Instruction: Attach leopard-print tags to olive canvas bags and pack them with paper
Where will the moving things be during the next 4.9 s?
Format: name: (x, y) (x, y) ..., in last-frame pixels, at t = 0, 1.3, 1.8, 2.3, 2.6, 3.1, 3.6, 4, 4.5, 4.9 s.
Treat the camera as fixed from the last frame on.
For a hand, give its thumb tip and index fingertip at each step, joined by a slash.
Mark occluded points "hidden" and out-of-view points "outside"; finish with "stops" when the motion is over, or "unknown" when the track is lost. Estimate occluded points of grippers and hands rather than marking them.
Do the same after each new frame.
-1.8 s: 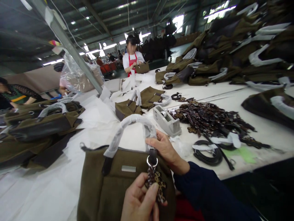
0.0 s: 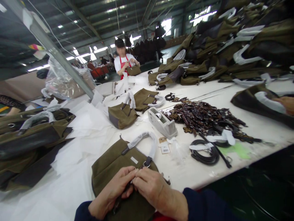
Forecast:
leopard-print tag: (129, 187) hidden hidden hidden (135, 167) (137, 164) (140, 171) (141, 175) (143, 180) (143, 180)
white wrapping paper sheet: hidden outside outside outside (142, 209) (130, 204) (137, 207) (139, 207) (142, 204) (142, 204)
right hand: (135, 185)/(136, 189) outside unknown

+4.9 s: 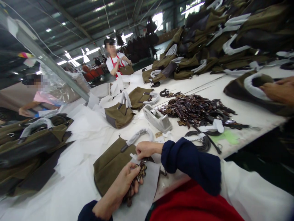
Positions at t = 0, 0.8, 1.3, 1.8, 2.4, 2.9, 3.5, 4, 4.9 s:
leopard-print tag: (140, 173) (133, 169) (135, 170) hidden hidden hidden hidden hidden hidden
white wrapping paper sheet: (142, 194) (127, 190) (126, 189) (121, 178) (117, 178) (118, 175) (117, 176) (116, 178) (116, 180)
left hand: (142, 165)/(139, 170) (137, 163)/(135, 164) (135, 167)/(136, 164) (134, 176)/(139, 173) (143, 184)/(146, 170) (140, 179)/(143, 164) (139, 180)/(142, 167) (137, 177)/(143, 169) (136, 169)/(139, 172)
right hand: (139, 159)/(140, 158) (138, 155)/(140, 152) (144, 176)/(148, 174) (138, 166)/(142, 168) (142, 162)/(142, 164) (140, 161)/(139, 158) (135, 161)/(136, 159) (141, 166)/(141, 168) (145, 182)/(138, 172)

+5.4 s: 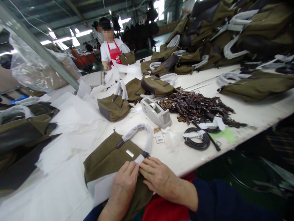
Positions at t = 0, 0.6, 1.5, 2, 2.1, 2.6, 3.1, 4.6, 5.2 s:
white wrapping paper sheet: (112, 182) (113, 174) (120, 165) (121, 164) (120, 165) (116, 171) (114, 174) (113, 174) (110, 177)
piece of clear tape: hidden hidden hidden hidden (166, 113) (163, 133) (135, 155) (135, 154) hidden
left hand: (136, 170)/(140, 167) (135, 162)/(139, 158) (131, 161)/(140, 157) (132, 161)/(140, 157) (132, 161)/(140, 156) (134, 162)/(139, 159) (134, 163)/(139, 160) (134, 161)/(136, 160) (125, 165)/(127, 160)
right hand: (143, 181)/(137, 169) (145, 165)/(140, 160) (163, 111)/(165, 113) (165, 108)/(168, 110) (169, 111)/(172, 113) (160, 125)/(165, 128) (137, 156)/(139, 160) (139, 151)/(137, 151) (133, 162)/(129, 154)

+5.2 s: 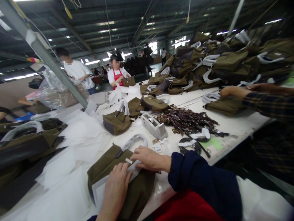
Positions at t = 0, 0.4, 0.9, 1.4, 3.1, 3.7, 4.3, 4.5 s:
olive canvas bag: (120, 178) (120, 178) (120, 178) (120, 178) (120, 178) (120, 178) (114, 178) (118, 173)
white wrapping paper sheet: (115, 182) (117, 185) (119, 189) (115, 197) (122, 197) (120, 208) (126, 179) (132, 172)
left hand: (129, 171)/(130, 167) (114, 180)/(115, 181) (114, 190)/(114, 194) (100, 207)/(106, 207) unknown
right hand: (136, 169)/(131, 162) (125, 181)/(124, 171) (124, 177)/(125, 177) (123, 184)/(125, 185) (117, 211)/(121, 209) (134, 216)/(132, 218) (139, 170)/(142, 181) (145, 170)/(148, 177)

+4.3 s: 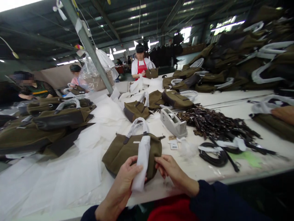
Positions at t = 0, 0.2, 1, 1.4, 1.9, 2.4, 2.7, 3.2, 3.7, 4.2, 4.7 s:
white wrapping paper sheet: (142, 163) (147, 159) (147, 161) (146, 162) (146, 161) (147, 161) (147, 161) (147, 161) (145, 161) (145, 160) (162, 157)
piece of clear tape: hidden hidden hidden hidden hidden (181, 131) (151, 150) (145, 162) (143, 156) hidden hidden
left hand: (145, 166)/(140, 160) (151, 159)/(146, 155) (149, 161)/(144, 156) (148, 161)/(143, 156) (149, 162)/(143, 156) (148, 162)/(143, 156) (146, 162)/(142, 156) (145, 162)/(142, 157) (142, 160)/(141, 156) (142, 159)/(144, 156) (111, 153)/(107, 150)
right hand: (154, 159)/(155, 170) (159, 161)/(161, 169) (158, 163)/(155, 161) (182, 119)/(184, 123) (180, 119)/(183, 122) (180, 130)/(184, 133) (155, 150)/(159, 154) (145, 162)/(153, 163) (150, 158)/(146, 156) (144, 162)/(146, 164) (163, 151)/(163, 150)

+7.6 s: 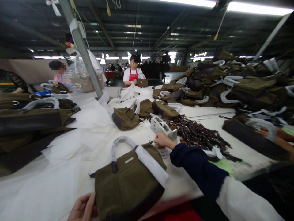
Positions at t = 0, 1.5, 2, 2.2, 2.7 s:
barcode hang tag: (163, 153) hidden (162, 146) (160, 145) (151, 166)
right hand: (154, 141)/(156, 142) (148, 136)/(149, 134) (152, 130)/(151, 131) (164, 122)/(165, 122) (116, 161)/(118, 160)

